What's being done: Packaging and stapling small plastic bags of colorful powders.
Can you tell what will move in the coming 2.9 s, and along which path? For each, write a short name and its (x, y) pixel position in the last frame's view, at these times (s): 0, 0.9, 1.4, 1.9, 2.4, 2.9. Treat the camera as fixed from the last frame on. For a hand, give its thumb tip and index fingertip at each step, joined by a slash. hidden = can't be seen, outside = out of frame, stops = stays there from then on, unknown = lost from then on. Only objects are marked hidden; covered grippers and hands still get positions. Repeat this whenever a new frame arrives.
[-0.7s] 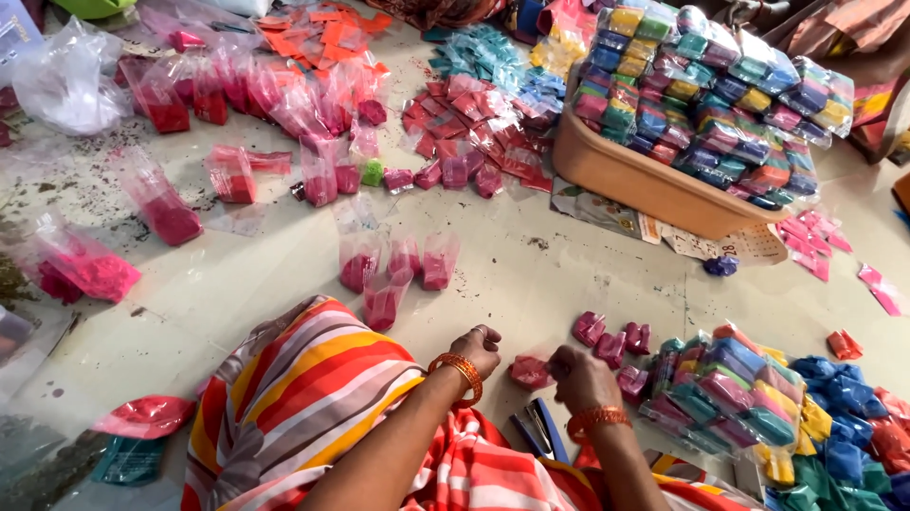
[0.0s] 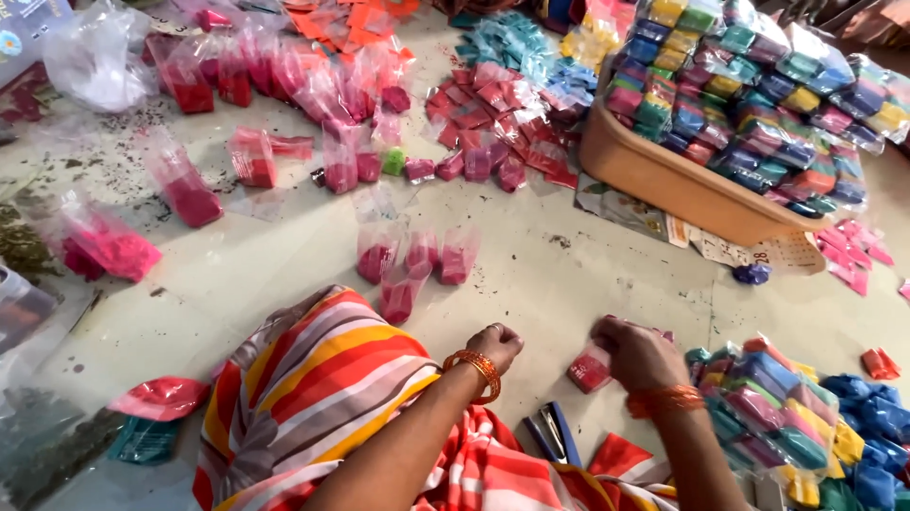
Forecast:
small clear bag of red powder: (589, 372) (546, 358) (537, 365) (557, 377) (554, 380) (546, 363)
left hand: (521, 341)/(516, 344) (540, 328)/(543, 334) (537, 331)/(544, 332) (557, 351)/(557, 348) (557, 351)/(564, 348) (548, 333)/(551, 330)
right hand: (602, 339)/(597, 336) (591, 340)/(594, 339) (579, 341)/(581, 321) (582, 334)/(582, 331) (579, 331)/(584, 330) (567, 347)/(579, 332)

